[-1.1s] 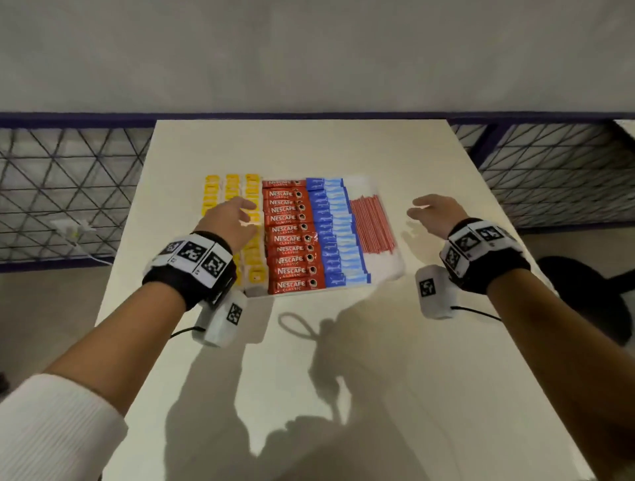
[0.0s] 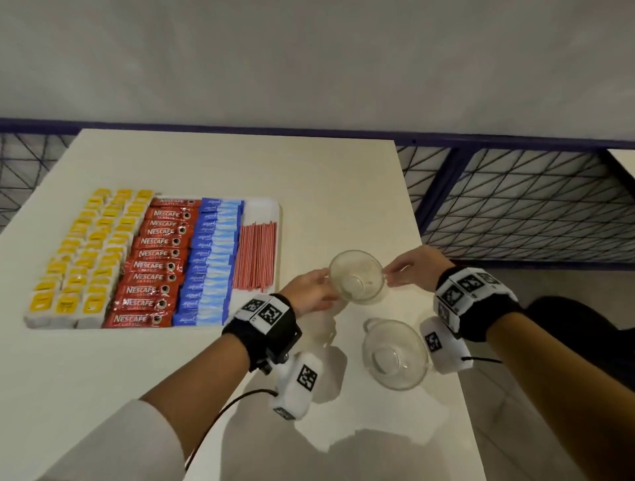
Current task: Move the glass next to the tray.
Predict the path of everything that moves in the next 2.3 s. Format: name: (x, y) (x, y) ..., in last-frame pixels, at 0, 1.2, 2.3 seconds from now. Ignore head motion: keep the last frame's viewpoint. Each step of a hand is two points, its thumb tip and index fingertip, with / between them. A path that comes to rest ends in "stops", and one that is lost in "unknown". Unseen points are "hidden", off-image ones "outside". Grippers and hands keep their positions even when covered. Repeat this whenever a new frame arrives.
clear glass cup: (356, 276) (313, 215) (313, 215)
clear glass cup: (395, 354) (395, 354) (322, 287)
left hand: (338, 291)/(336, 272) (285, 238)/(286, 229) (296, 271)/(299, 275)
right hand: (390, 281)/(385, 277) (377, 231)/(368, 229) (347, 296)/(343, 295)

